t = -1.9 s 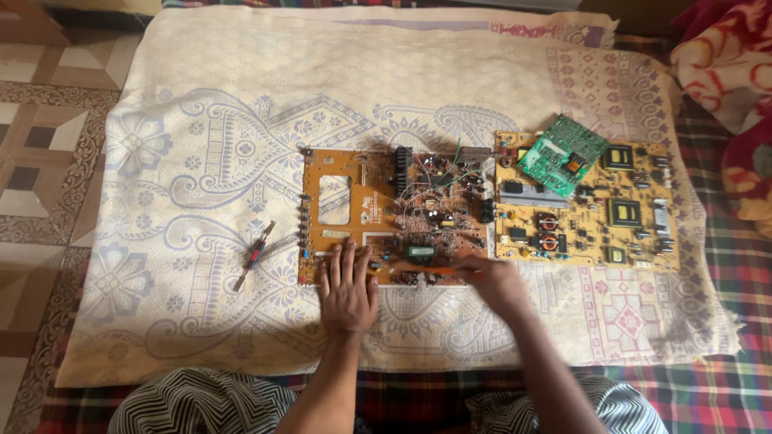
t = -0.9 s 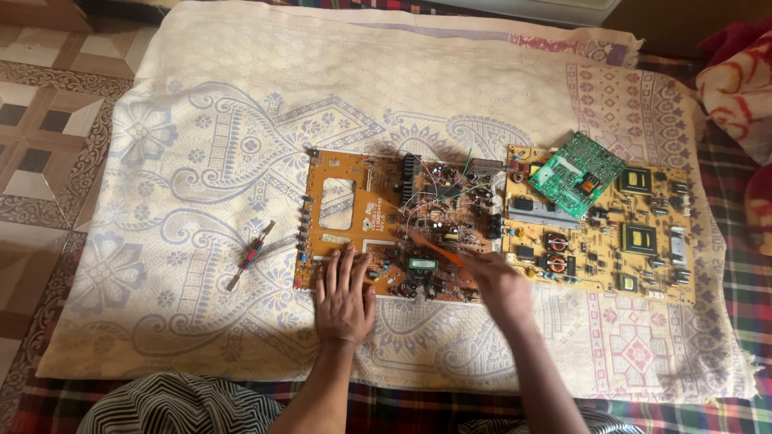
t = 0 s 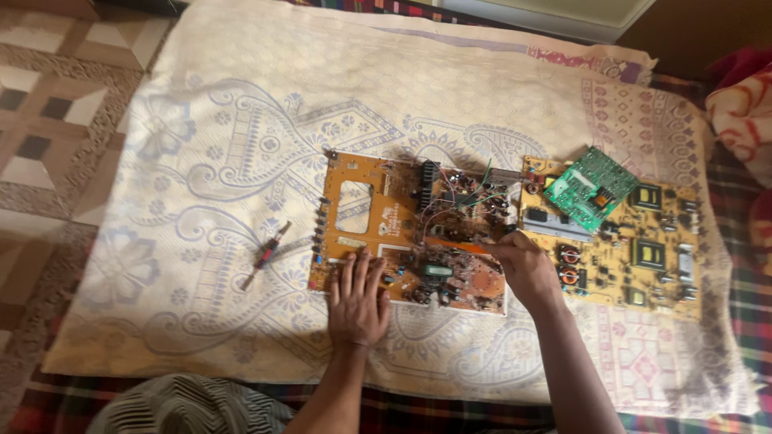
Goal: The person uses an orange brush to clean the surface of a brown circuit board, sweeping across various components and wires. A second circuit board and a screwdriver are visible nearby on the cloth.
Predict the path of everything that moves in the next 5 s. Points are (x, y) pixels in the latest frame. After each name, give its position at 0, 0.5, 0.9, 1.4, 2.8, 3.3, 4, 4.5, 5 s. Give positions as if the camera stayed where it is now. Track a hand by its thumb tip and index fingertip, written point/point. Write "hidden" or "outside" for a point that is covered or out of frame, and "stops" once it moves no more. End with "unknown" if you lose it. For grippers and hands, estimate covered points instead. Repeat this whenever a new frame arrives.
orange toothbrush: (466, 246) (469, 250) (502, 236) (473, 236) (457, 204) (454, 206) (450, 205) (452, 211) (447, 200)
left hand: (384, 288)/(375, 256) (383, 289)/(376, 256) (383, 291)/(377, 258) (386, 290)/(379, 255) (384, 292)/(378, 257) (386, 291)/(381, 258) (387, 295)/(381, 263) (388, 292)/(382, 258) (396, 263)/(383, 224)
right hand: (497, 255)/(486, 248) (504, 260)/(486, 251) (534, 253)/(517, 242) (487, 254)/(482, 244) (468, 228)/(465, 216) (464, 234)/(462, 219) (458, 235)/(458, 221) (462, 242)/(460, 226) (451, 227)/(450, 207)

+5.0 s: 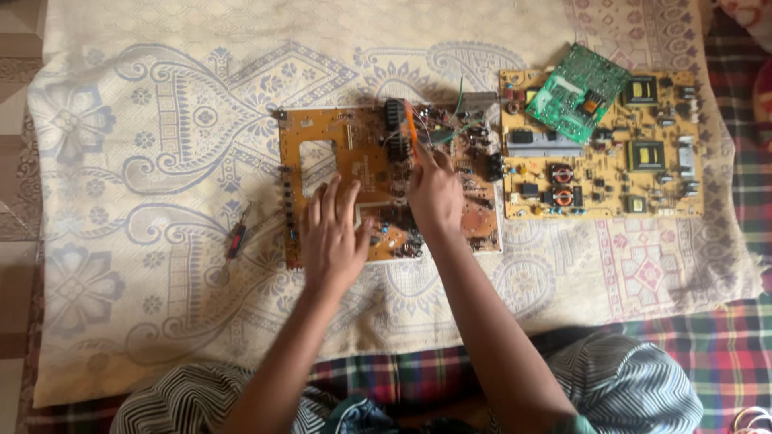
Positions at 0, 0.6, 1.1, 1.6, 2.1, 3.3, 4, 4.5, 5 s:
orange toothbrush: (415, 140) (432, 148) (434, 158) (441, 159) (459, 182) (461, 157) (470, 154) (484, 169) (483, 164)
left hand: (373, 217)/(351, 180) (424, 252)/(415, 208) (425, 252)/(415, 210) (418, 235)/(392, 189) stops
right hand: (424, 168)/(420, 147) (446, 172)/(437, 152) (446, 182)/(438, 164) (452, 184)/(447, 163) (478, 201)/(470, 183) (472, 179)/(467, 169) (486, 174)/(479, 165) (496, 187)/(490, 178) (497, 186)/(489, 177)

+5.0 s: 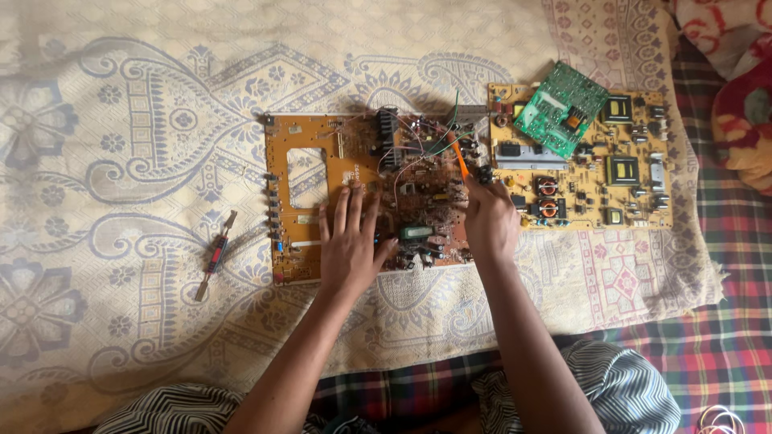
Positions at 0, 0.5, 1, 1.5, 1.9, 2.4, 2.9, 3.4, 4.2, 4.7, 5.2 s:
orange toothbrush: (463, 169) (478, 178) (472, 173) (479, 171) (516, 149) (476, 143) (497, 143) (501, 137) (494, 146) (524, 134) (520, 132)
right hand: (476, 192)/(468, 182) (486, 201)/(482, 188) (481, 191)/(480, 180) (489, 188)/(486, 174) (520, 185)/(520, 165) (491, 166)/(489, 146) (498, 164)/(496, 147) (509, 158)/(509, 137) (510, 164)/(507, 148) (547, 146)/(542, 133) (544, 136)/(538, 132)

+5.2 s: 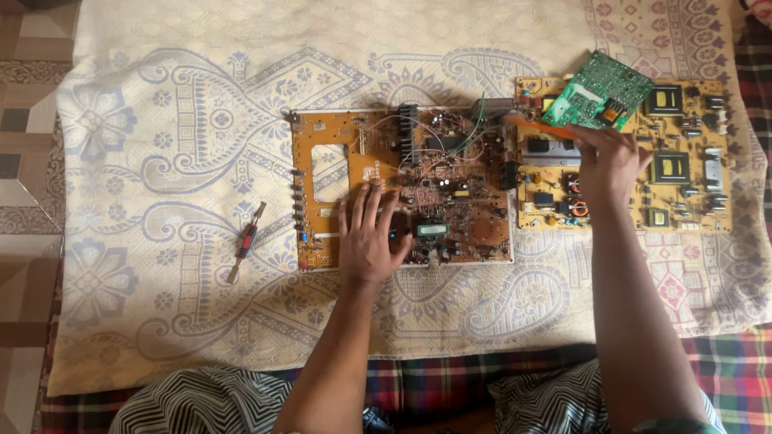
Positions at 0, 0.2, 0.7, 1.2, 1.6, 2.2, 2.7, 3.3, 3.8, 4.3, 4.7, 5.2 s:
orange toothbrush: (550, 130) (527, 129) (511, 128) (502, 129) (504, 131) (512, 140) (534, 143) (535, 132) (510, 136) (481, 149) stops
right hand: (577, 134)/(570, 129) (558, 130)/(548, 125) (548, 126)/(535, 123) (538, 132)/(528, 126) (536, 138)/(527, 130) (540, 149)/(533, 141) (553, 153)/(550, 145) (563, 142)/(558, 132) (525, 161)/(522, 144) (492, 167)/(485, 149) (488, 172)/(482, 155) (487, 176)/(482, 158)

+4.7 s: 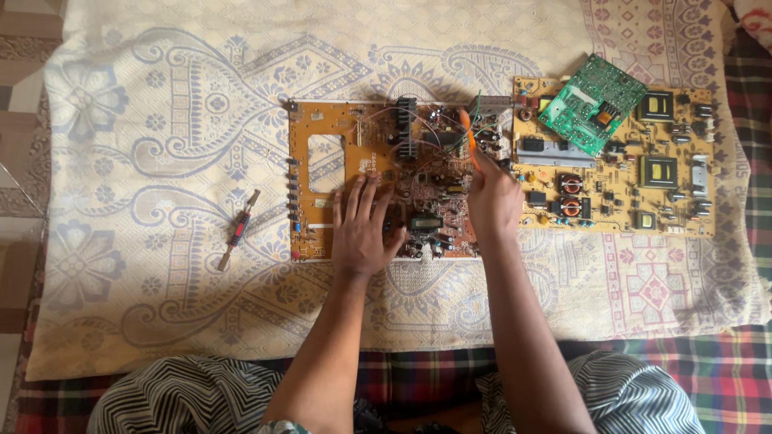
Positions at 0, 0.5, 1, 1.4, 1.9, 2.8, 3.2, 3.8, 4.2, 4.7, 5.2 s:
orange toothbrush: (472, 146) (473, 148) (479, 159) (490, 170) (509, 164) (509, 184) (499, 177) (512, 215) (519, 215) (489, 173) (484, 175)
right hand: (483, 169)/(478, 152) (482, 173)/(478, 155) (489, 192)/(485, 171) (505, 200)/(503, 182) (524, 191)/(521, 171) (521, 210)/(517, 185) (512, 203)/(507, 181) (528, 245)/(524, 222) (542, 240)/(536, 223) (501, 199)/(497, 179) (499, 207)/(492, 188)

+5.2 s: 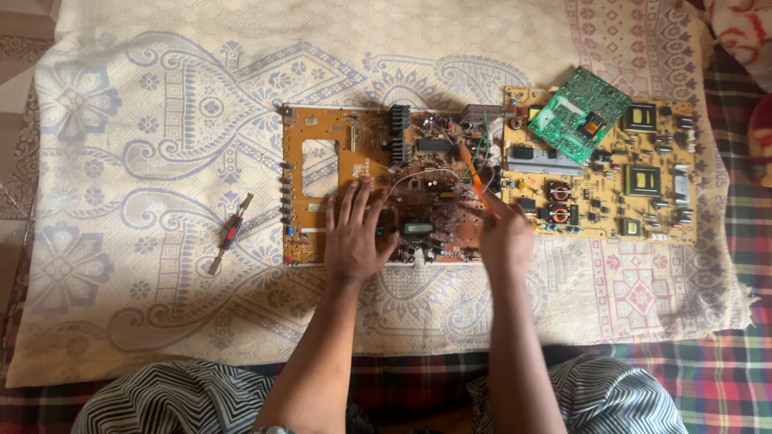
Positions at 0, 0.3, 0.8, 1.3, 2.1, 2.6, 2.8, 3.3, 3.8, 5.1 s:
orange toothbrush: (476, 180) (507, 213) (496, 207) (499, 223) (511, 210) (513, 194) (522, 198) (519, 206) (504, 202) (487, 186)
right hand: (491, 211)/(484, 193) (517, 239)/(515, 220) (502, 235)/(503, 211) (511, 249)/(509, 227) (535, 222)/(521, 211) (513, 227)/(514, 194) (530, 238)/(529, 207) (526, 243)/(530, 210) (509, 232)/(509, 201) (497, 217)/(492, 192)

